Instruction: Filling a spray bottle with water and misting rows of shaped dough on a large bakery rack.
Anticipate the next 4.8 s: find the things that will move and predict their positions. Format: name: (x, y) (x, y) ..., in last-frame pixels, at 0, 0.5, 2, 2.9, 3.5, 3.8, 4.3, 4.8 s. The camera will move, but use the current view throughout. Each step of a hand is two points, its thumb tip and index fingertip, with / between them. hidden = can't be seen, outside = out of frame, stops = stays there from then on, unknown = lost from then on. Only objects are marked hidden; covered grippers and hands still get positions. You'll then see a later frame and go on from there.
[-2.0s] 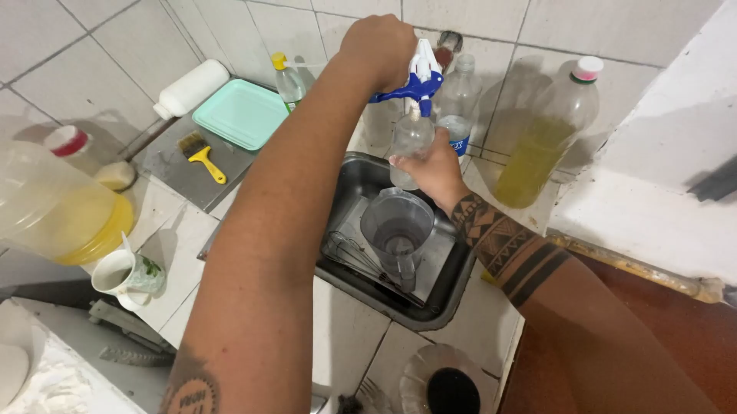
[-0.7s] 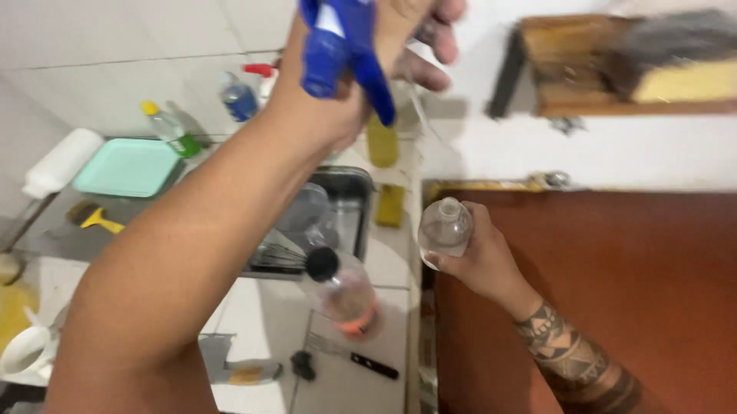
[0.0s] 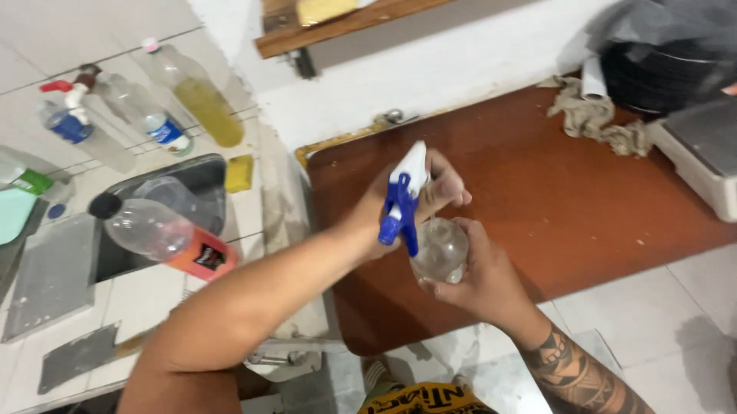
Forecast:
clear plastic spray bottle: (440, 251) (569, 353) outside hidden hidden hidden hidden hidden
blue and white trigger spray head: (404, 198) (569, 326) hidden hidden hidden hidden hidden hidden
left hand: (470, 181)/(469, 187) (667, 352)/(644, 339) unknown
right hand: (426, 288)/(450, 221) (538, 378)/(583, 322) outside unknown

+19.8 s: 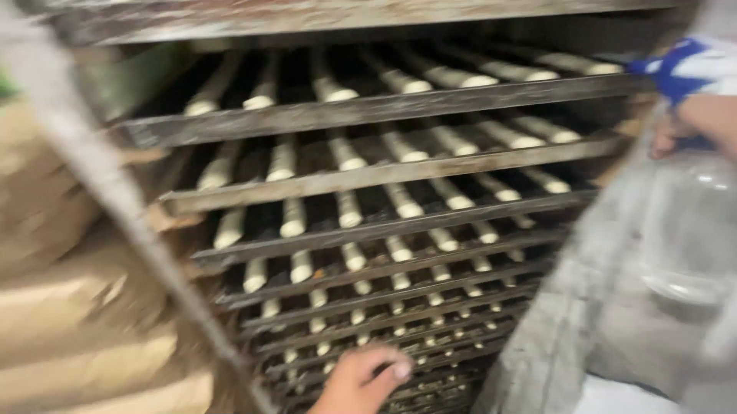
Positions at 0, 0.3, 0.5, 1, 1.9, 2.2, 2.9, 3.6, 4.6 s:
clear plastic spray bottle: (689, 228) (593, 217) (418, 250) (220, 380) outside outside outside (390, 389) (522, 381)
blue and white trigger spray head: (689, 69) (551, 57) (345, 89) (192, 260) (124, 283) (143, 289) (251, 273) (356, 248) (479, 244)
right hand: (662, 132)/(670, 125) (540, 121)/(540, 138) (345, 169)/(333, 93) outside/(254, 303) outside/(192, 342) outside/(217, 344) outside/(281, 338) outside/(356, 316) (524, 409)/(462, 297)

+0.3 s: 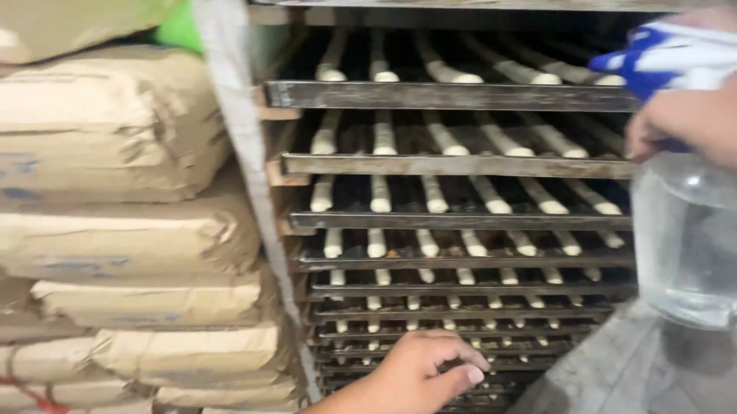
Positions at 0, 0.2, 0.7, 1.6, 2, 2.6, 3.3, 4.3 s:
clear plastic spray bottle: (689, 239) (531, 230) (325, 315) (315, 347) (335, 356) (403, 358) (490, 351) (624, 372)
blue and white trigger spray head: (674, 60) (488, 65) (311, 207) (270, 214) (286, 221) (376, 224) (469, 219) (591, 236)
left hand: (480, 370)/(485, 365) (414, 343)/(416, 316) (315, 337)/(334, 271) (313, 222)/(316, 237) (345, 235)/(333, 221) (429, 244)/(411, 263) (525, 247)/(497, 249) (678, 283)/(621, 257)
right hand: (645, 129)/(640, 147) (472, 143)/(468, 69) (315, 371)/(347, 258) (302, 400)/(307, 277) (325, 413)/(325, 284) outside/(381, 290) (491, 396)/(449, 285) (623, 399)/(552, 288)

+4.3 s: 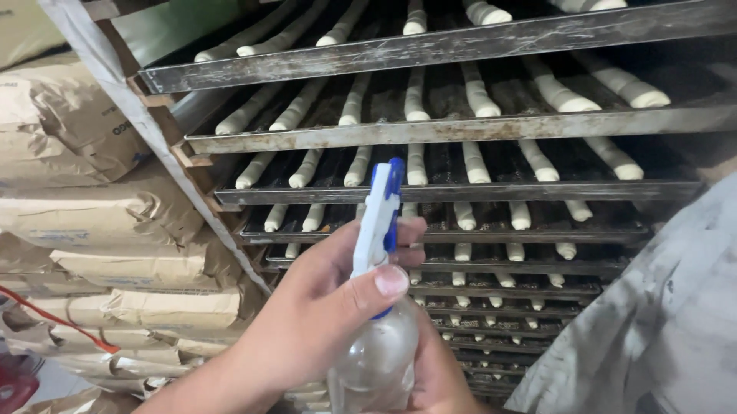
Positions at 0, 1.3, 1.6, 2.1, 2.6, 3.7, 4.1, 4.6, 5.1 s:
clear plastic spray bottle: (373, 362) (492, 361) (515, 357) (548, 363) (530, 364) (471, 389) (421, 384) (374, 376) (349, 373)
blue and white trigger spray head: (380, 216) (536, 209) (575, 204) (627, 208) (572, 223) (524, 284) (471, 286) (416, 275) (380, 272)
left hand: (398, 271)/(417, 239) (566, 272)/(563, 243) (604, 275)/(594, 255) (662, 279)/(638, 260) (614, 300)/(604, 244) (532, 330)/(502, 321) (454, 331)/(456, 304) (397, 316)/(409, 300) (363, 312)/(386, 288)
right hand: (363, 388)/(386, 271) (466, 382)/(493, 266) (480, 383)/(509, 267) (509, 389)/(533, 272) (495, 400)/(512, 282) (453, 413)/(474, 338) (410, 411)/(441, 339) (367, 403)/(405, 319) (339, 403)/(376, 312)

